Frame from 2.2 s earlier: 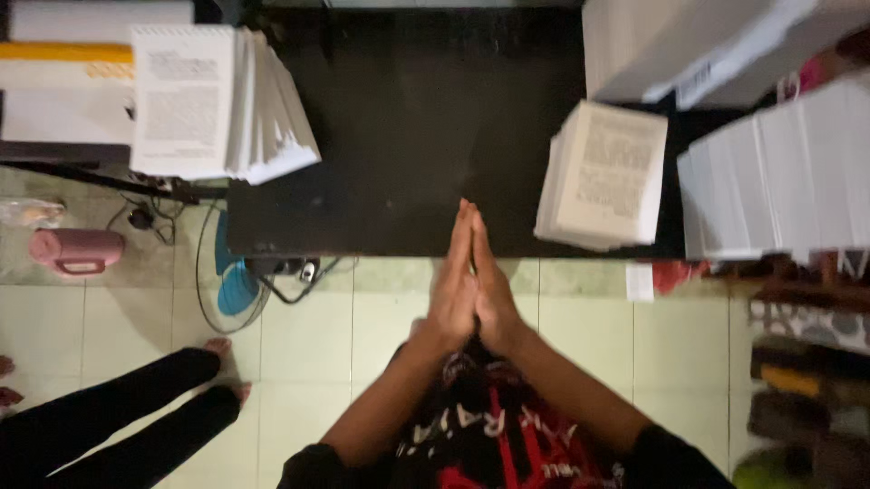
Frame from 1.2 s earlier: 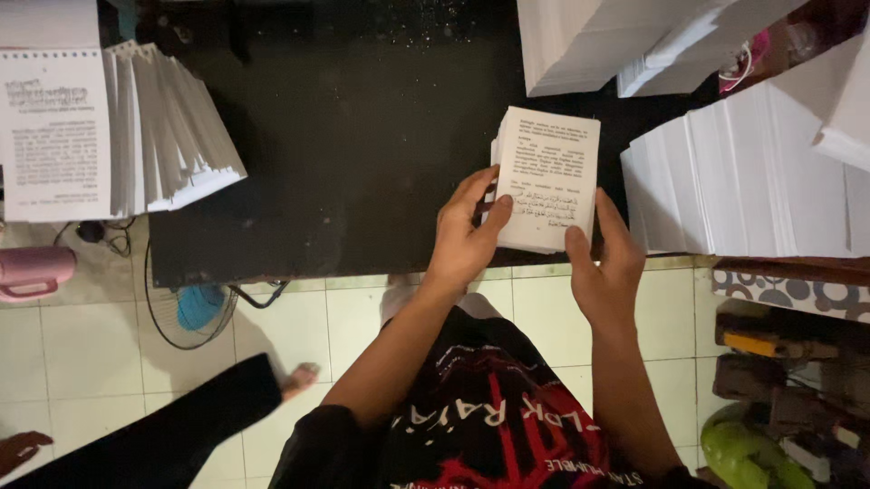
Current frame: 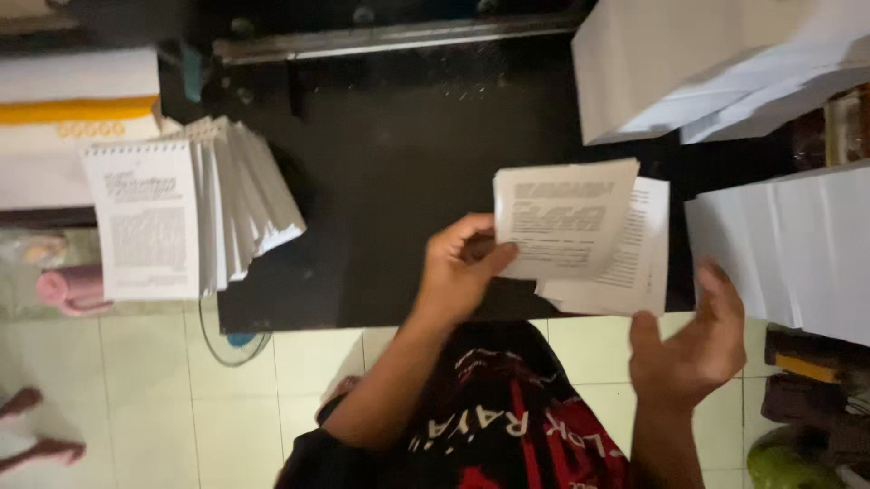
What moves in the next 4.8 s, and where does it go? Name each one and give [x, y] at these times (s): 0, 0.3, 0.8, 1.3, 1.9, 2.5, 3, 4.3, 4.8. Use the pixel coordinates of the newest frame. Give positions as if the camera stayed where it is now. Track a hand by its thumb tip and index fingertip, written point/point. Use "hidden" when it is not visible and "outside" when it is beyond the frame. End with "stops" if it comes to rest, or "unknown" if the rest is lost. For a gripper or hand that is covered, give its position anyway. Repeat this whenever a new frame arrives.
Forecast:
bunch of printed pages with Arabic lines: [561, 220] [445, 251] [436, 247] [443, 249] [442, 242] [401, 199] [398, 204] [387, 191] [335, 112]
left hand: [515, 256]/[511, 237] [415, 279]/[412, 261] [400, 258]/[399, 242] [411, 255]/[406, 253] [406, 255]/[401, 247] [388, 241]/[389, 218] [379, 233]/[384, 218] [356, 241]/[357, 237] [359, 269]/[353, 261]
right hand: [656, 313]/[713, 285] [452, 273]/[480, 211] [433, 260]/[435, 255] [434, 253]/[438, 249] [434, 252]/[441, 235] [424, 247]/[446, 197] [416, 244]/[441, 196] [409, 233]/[432, 186] [350, 151]/[377, 109]

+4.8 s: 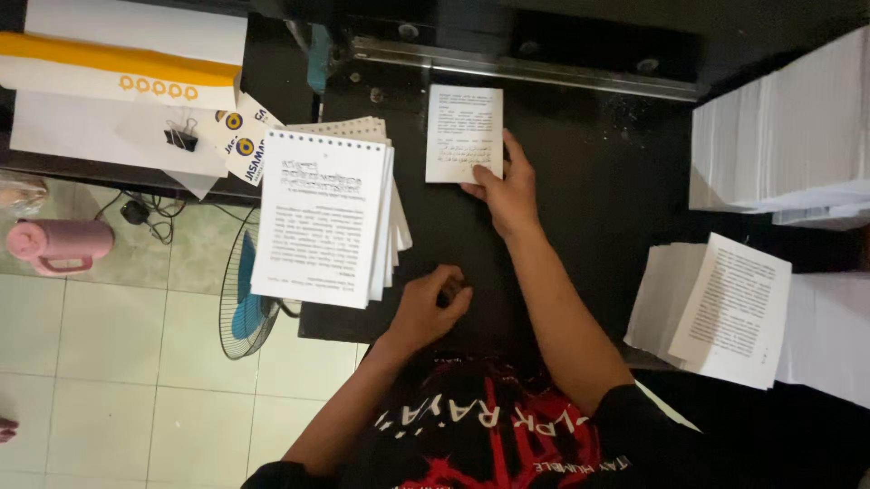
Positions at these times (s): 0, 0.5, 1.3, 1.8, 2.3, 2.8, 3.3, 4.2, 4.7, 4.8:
bunch of printed pages with Arabic lines: [465, 134] [465, 108] [465, 105] [470, 112] [504, 227] [535, 304] [268, 214] [281, 221] stops
bunch of pages with dense text: [731, 310] [731, 310] [731, 310] [731, 310] [731, 310] [731, 310] [731, 310] [741, 313] [679, 274] [628, 270]
left hand: [473, 297]/[463, 287] [481, 305]/[467, 289] [483, 304]/[470, 289] [483, 303]/[469, 290] [487, 253]/[491, 231] [576, 399]/[550, 306] [361, 217]/[273, 224] [718, 329]/[706, 302] [666, 305]/[669, 286] [608, 296]/[618, 275]
right hand: [478, 176]/[509, 140] [473, 140]/[505, 107] [472, 135]/[506, 101] [480, 149]/[514, 118] [523, 272]/[548, 227] [559, 337]/[550, 285] outside/[765, 484] [777, 365]/[809, 347] [764, 385]/[849, 370] [675, 358]/[793, 323]

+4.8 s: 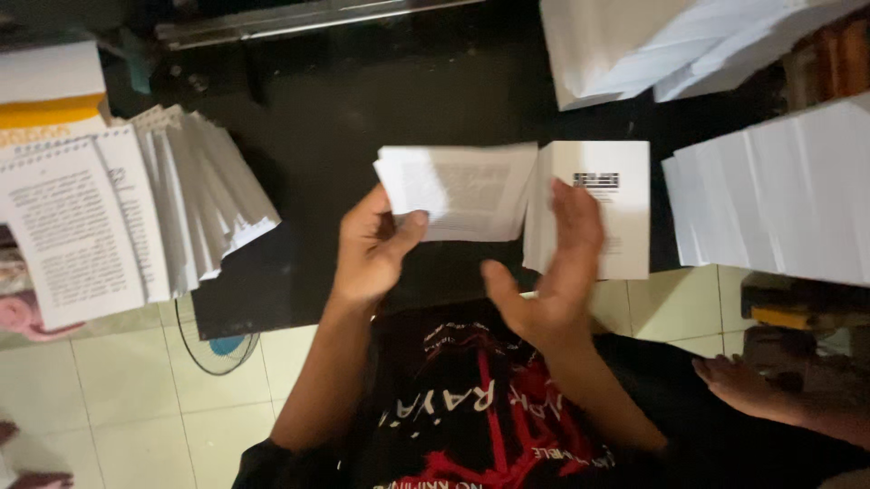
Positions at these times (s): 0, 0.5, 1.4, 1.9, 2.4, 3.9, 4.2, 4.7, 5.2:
bunch of pages with dense text: [457, 192] [418, 225] [426, 214] [346, 165] [283, 94] [277, 66] [277, 69] [289, 228] outside
left hand: [425, 224]/[425, 199] [400, 245]/[387, 230] [398, 228]/[388, 224] [338, 206]/[329, 189] [353, 273]/[332, 235] [351, 281]/[341, 244] [352, 280]/[346, 243] [230, 298]/[289, 185] [76, 280]/outside
right hand: [486, 269]/[581, 200] [420, 241]/[430, 212] [426, 226]/[430, 216] [376, 216]/[394, 164] [299, 138]/[320, 95] [289, 98]/[312, 55] [291, 104]/[315, 61] [336, 274]/[349, 207] [603, 312]/[590, 281]

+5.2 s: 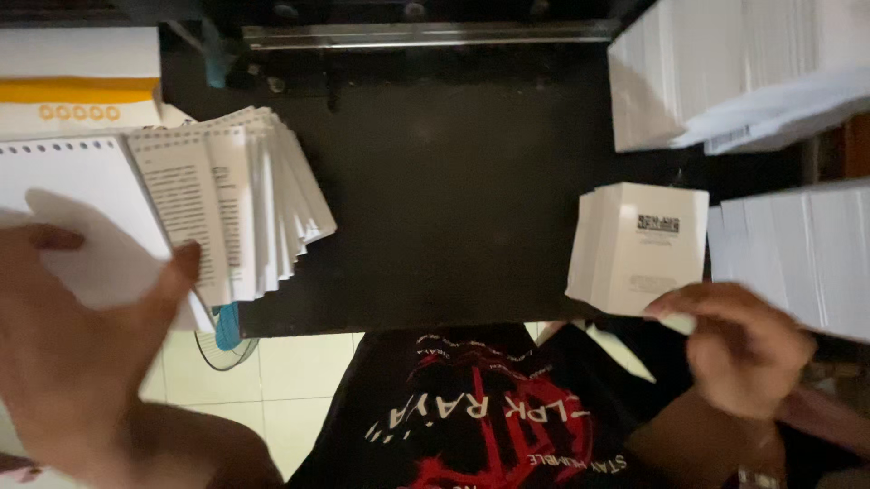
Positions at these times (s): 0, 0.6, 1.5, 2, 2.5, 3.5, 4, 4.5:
bunch of pages with dense text: [88, 231] [174, 216] [162, 217] stops
bunch of pages with black logo cover: [655, 249] [665, 256] [525, 231] [483, 202] [411, 137] [364, 75] stops
left hand: [189, 263]/[67, 252] [247, 225]/[168, 234] [505, 245]/[516, 235] [457, 228]/[453, 220] [392, 209]/[379, 199] [428, 242]/[420, 216] [428, 244]/[420, 219] [416, 240]/[415, 218]
right hand: [701, 345]/[681, 314] [702, 286]/[719, 266] [563, 247]/[576, 238] [496, 227]/[508, 206] [436, 183]/[454, 145] [380, 106]/[406, 75] stops

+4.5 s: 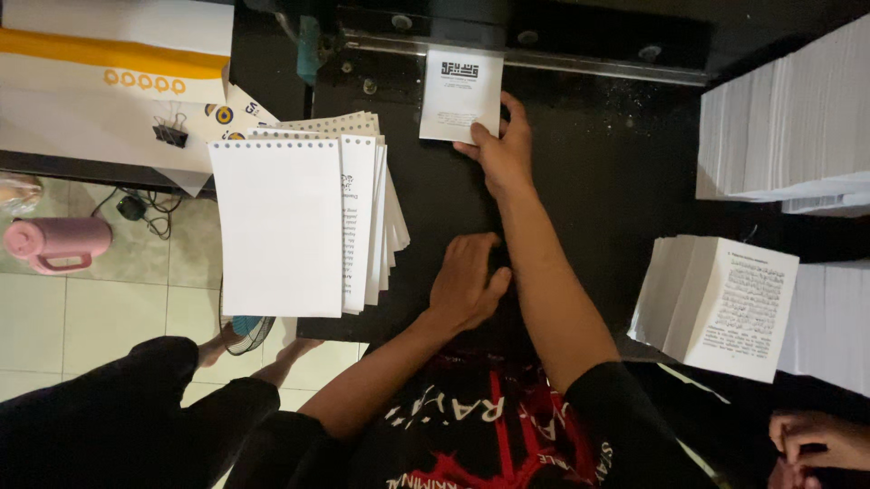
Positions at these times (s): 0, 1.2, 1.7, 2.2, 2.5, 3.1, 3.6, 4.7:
bunch of pages with black logo cover: [461, 95] [257, 225] [297, 219] [285, 223] stops
bunch of pages with long Arabic passage: [742, 310] [742, 310] [742, 310] [732, 310] [741, 312] [725, 290] [585, 262] [512, 204]
left hand: [507, 272]/[501, 246] [357, 229]/[256, 234] [393, 217]/[257, 189] [694, 331]/[680, 282] [721, 328]/[712, 291] [707, 317]/[708, 297] [573, 270]/[581, 261] [502, 242]/[494, 226]
right hand: [475, 130]/[506, 101] [824, 409]/[829, 337] [828, 353]/[818, 338] [769, 339]/[803, 326] [773, 334]/[807, 322] [830, 358]/outside [597, 280]/[604, 270] [542, 255]/[567, 211]

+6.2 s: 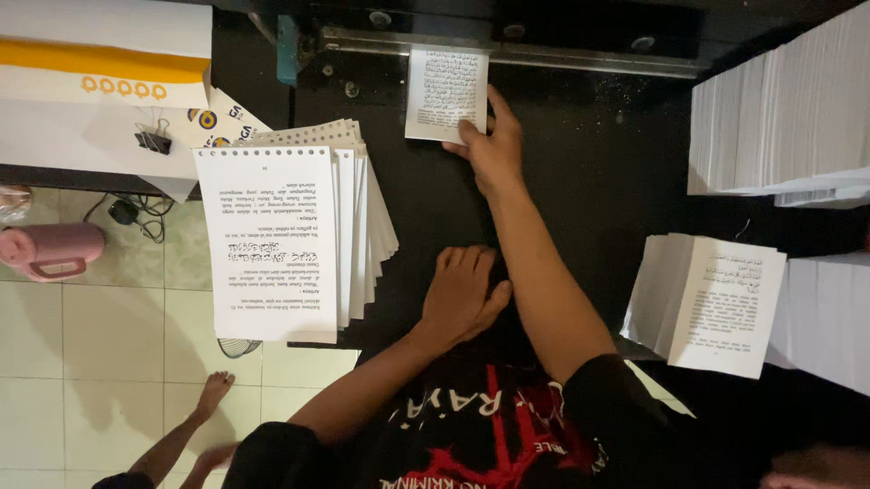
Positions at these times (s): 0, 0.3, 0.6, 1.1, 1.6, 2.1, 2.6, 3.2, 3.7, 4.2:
bunch of pages with long Arabic passage: [447, 95] [446, 96] [446, 96] [483, 170] [521, 288] [286, 264] [304, 247] [298, 266] stops
bunch of pages with short Arabic passage: [727, 307] [727, 307] [727, 307] [727, 307] [727, 307] [727, 307] [727, 307] [714, 293] stops
left hand: [508, 291]/[495, 263] [510, 290]/[497, 263] [506, 291]/[494, 265] [468, 273]/[472, 252] [516, 368]/[542, 253] [356, 285]/[264, 267] [373, 267]/[253, 240] [689, 331]/[681, 286] [703, 319]/[708, 305] [698, 320]/[699, 302]
right hand: [463, 130]/[484, 93] [462, 128]/[482, 92] [462, 130]/[487, 94] [509, 219]/[530, 170] [561, 318]/[570, 275] [797, 382]/[747, 330] [778, 326]/[784, 312] [754, 332]/[786, 310] [763, 337]/[798, 319] [759, 342]/[788, 320]

